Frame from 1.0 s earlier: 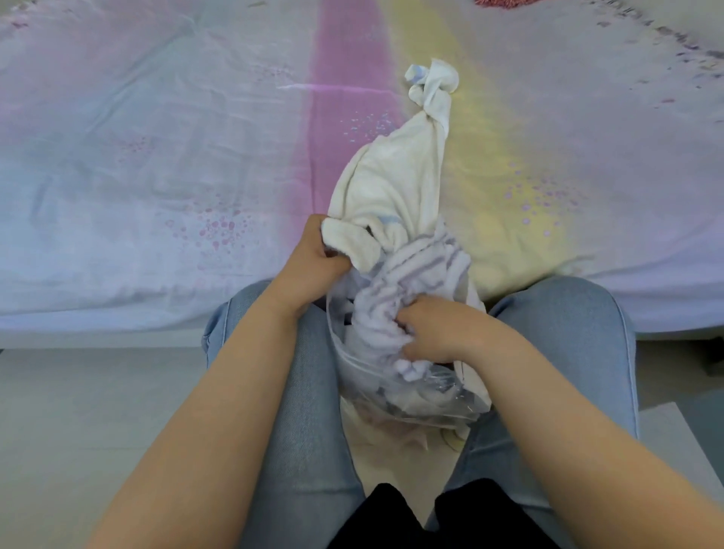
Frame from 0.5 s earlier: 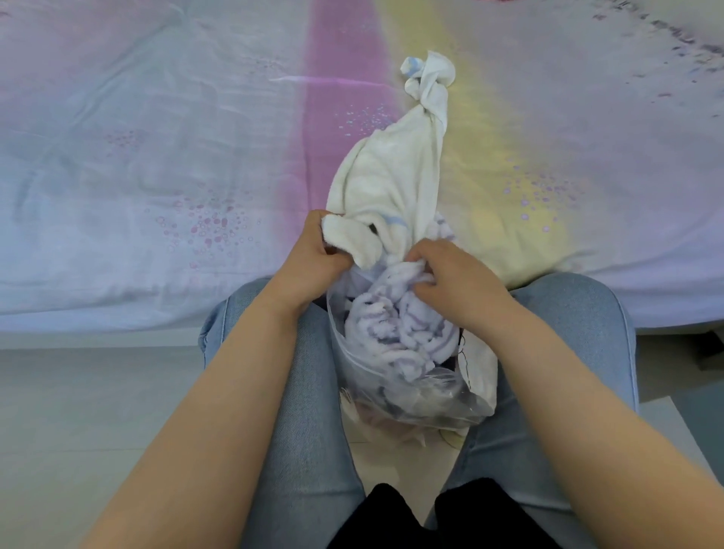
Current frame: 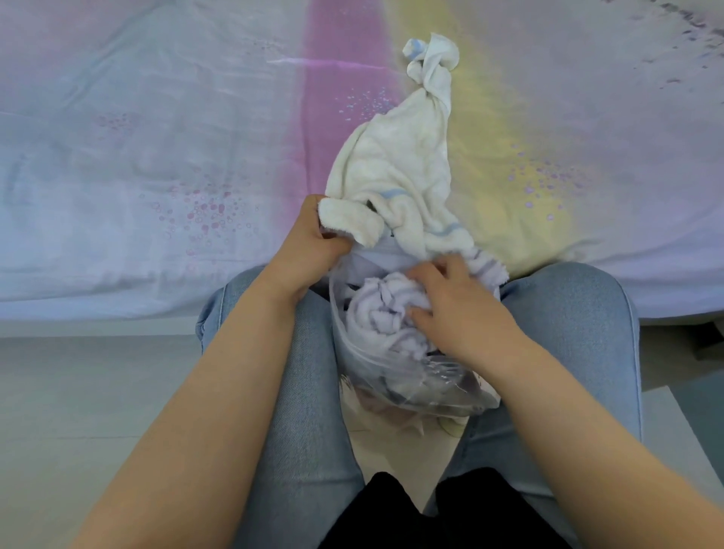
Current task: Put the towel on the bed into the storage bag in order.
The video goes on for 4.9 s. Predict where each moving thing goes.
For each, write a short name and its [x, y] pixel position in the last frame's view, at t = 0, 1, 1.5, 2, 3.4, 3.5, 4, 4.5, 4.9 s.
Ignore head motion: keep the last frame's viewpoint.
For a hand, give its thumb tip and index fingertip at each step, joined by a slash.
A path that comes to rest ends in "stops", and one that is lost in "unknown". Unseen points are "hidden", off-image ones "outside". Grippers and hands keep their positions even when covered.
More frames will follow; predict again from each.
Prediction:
lavender striped towel: [402, 310] [433, 348] [433, 348] [433, 348] [433, 348] [433, 348] [433, 348] [433, 348] hidden
white towel with blue stripes: [396, 168] [400, 166] [412, 157] [427, 177] [428, 142] [420, 166] [381, 337] [379, 355] [364, 343]
clear plastic zip storage bag: [409, 357] [412, 356] [424, 357] [424, 357] [430, 346] [427, 356] [427, 353] [421, 361] [408, 368]
left hand: [349, 242]/[344, 228] [363, 242]/[352, 217] [418, 253]/[415, 198] [408, 182]/[427, 155] [346, 279]/[346, 277] [344, 274]/[350, 264] [341, 277]/[345, 235] [343, 288]/[357, 260] [327, 283]/[331, 264]
right hand: [411, 304]/[410, 276] [393, 194]/[434, 181] [403, 191]/[407, 195] [432, 219]/[431, 174] [437, 143]/[463, 117] [427, 187]/[445, 141] [401, 347]/[389, 323] [425, 386]/[364, 324] [365, 348]/[352, 318]

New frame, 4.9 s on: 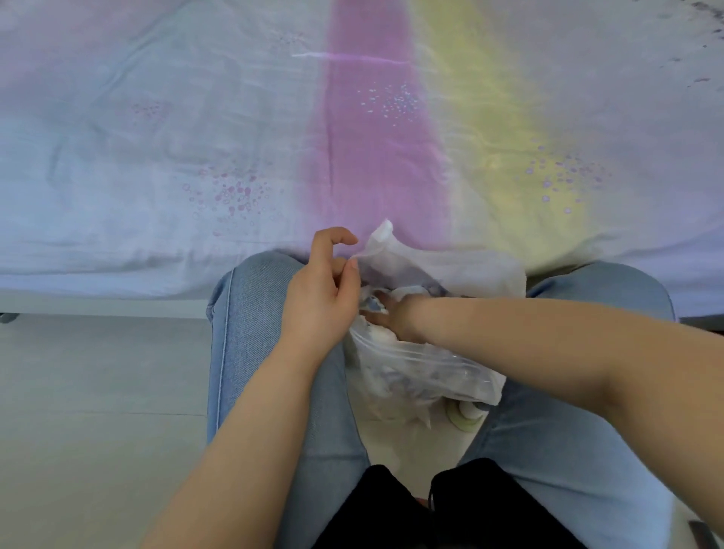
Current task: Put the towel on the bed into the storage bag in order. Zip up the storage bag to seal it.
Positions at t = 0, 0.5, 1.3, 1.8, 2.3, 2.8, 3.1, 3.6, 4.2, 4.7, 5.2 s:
lavender striped towel: hidden hidden [458, 342] hidden hidden hidden hidden hidden [424, 369] [428, 365] hidden
white towel with blue stripes: [379, 328] [405, 316] [394, 334] [363, 348] [368, 348] [368, 345] [372, 343] [380, 344] [368, 344] [372, 338] [378, 337]
clear plastic zip storage bag: [424, 345] [431, 330] [406, 331] [392, 336] [385, 334] [383, 335] [387, 334] [394, 331] [388, 337] [395, 339] [393, 342]
left hand: [349, 263]/[353, 244] [361, 228]/[362, 207] [313, 252]/[314, 261] [302, 267]/[310, 265] [308, 266]/[309, 273] [303, 255]/[310, 264] [300, 258]/[307, 267] [314, 259]/[322, 266] [291, 250]/[293, 271] [331, 250]/[327, 231] [357, 267]/[342, 277]
right hand: [380, 333]/[367, 304] [424, 381]/[445, 380] [511, 267]/[500, 266] [309, 249]/[309, 246] [301, 261]/[325, 267] [301, 263]/[320, 255] [301, 263]/[317, 259] [335, 267]/[347, 262] [355, 272]/[367, 259] [392, 275]/[406, 260] [421, 276]/[430, 273]

